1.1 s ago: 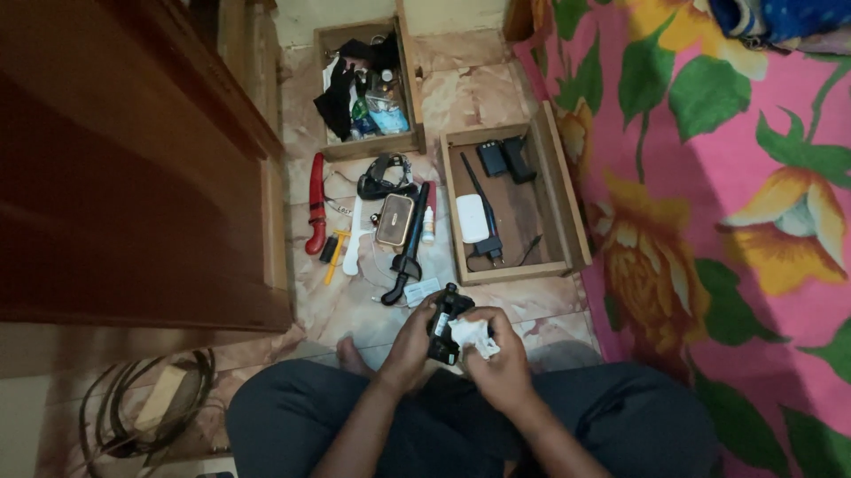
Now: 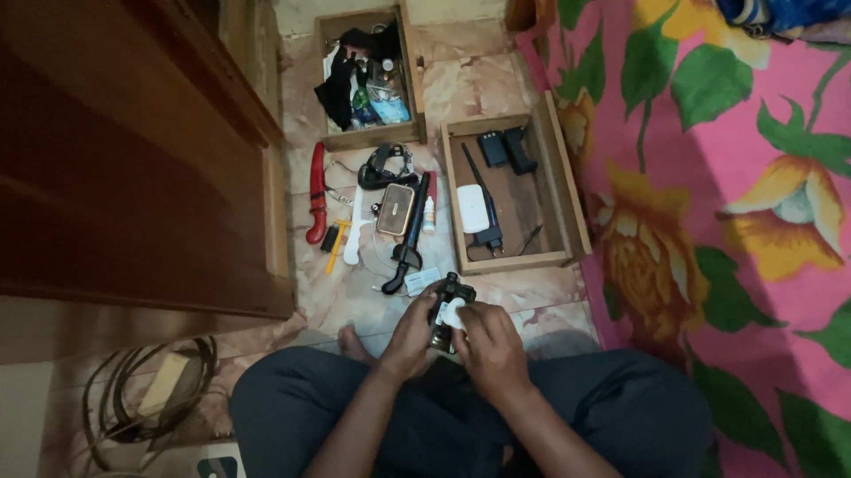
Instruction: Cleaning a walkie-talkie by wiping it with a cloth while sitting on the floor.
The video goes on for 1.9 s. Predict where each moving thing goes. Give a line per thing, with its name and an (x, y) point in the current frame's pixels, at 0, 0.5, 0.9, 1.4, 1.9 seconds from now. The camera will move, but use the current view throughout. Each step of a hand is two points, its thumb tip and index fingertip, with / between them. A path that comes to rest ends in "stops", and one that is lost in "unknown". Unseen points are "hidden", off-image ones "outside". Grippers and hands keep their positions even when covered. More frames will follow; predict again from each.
white wiping cloth: (453, 312) (447, 315) (452, 307) (478, 307) (478, 307)
left hand: (451, 326)/(445, 283) (430, 293)/(448, 278) (429, 294)/(442, 279) (429, 290)/(445, 276) (440, 297)/(453, 279)
right hand: (456, 328)/(457, 309) (459, 324)/(452, 307) (462, 318)/(458, 301) (477, 314)/(477, 300) (477, 307)/(474, 291)

